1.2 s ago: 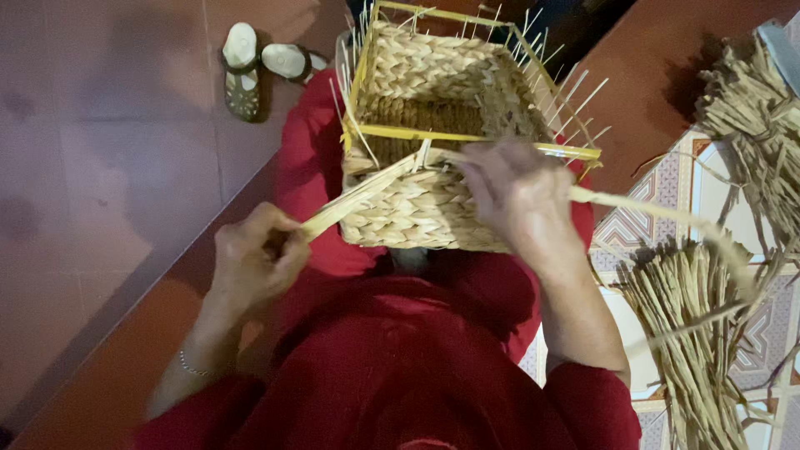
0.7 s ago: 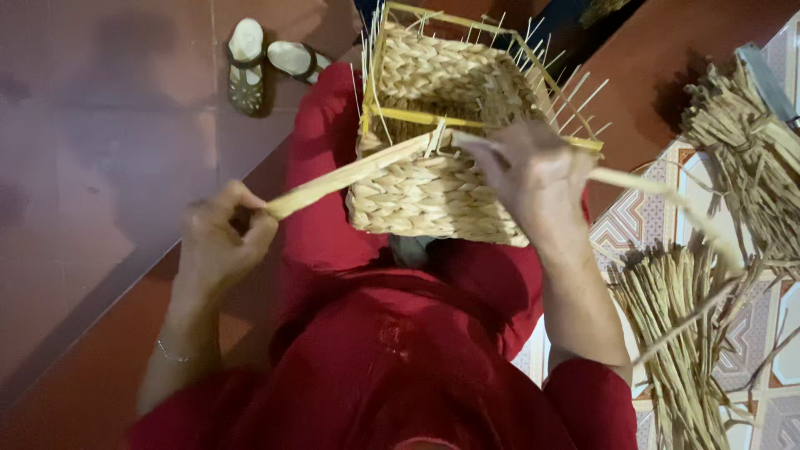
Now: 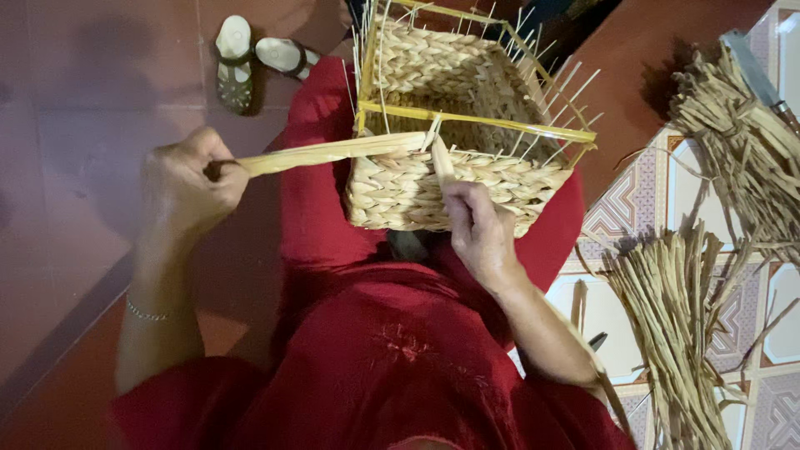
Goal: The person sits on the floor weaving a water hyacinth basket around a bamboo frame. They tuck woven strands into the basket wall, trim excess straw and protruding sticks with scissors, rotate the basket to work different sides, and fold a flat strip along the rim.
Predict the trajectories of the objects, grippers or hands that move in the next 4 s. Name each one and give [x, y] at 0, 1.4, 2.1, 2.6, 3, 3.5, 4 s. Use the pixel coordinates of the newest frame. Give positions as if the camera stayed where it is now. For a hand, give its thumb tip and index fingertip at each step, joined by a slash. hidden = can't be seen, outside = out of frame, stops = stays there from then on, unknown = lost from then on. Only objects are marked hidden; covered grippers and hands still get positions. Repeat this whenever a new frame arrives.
woven water hyacinth basket with frame: [460, 125] [461, 123] [460, 122] [457, 122] [455, 125] [452, 143] [451, 141]
flat water hyacinth strand: [319, 153] [270, 123] [271, 203] [325, 185] stops
long flat water hyacinth strand: [446, 172] [289, 96] [302, 93] [354, 131] [347, 132] [350, 141] [348, 142]
left hand: [227, 157]/[221, 170] [376, 125]/[373, 74] [388, 153]/[395, 141] [347, 128]/[335, 129] [339, 126]/[322, 113] [328, 132]/[321, 123] [327, 133]/[320, 127]
right hand: [450, 198]/[452, 191] [424, 137]/[416, 122] [414, 129]/[408, 118] [403, 123]/[414, 124] [459, 133]/[463, 123] [506, 186]/[512, 178] [447, 180]/[459, 151]

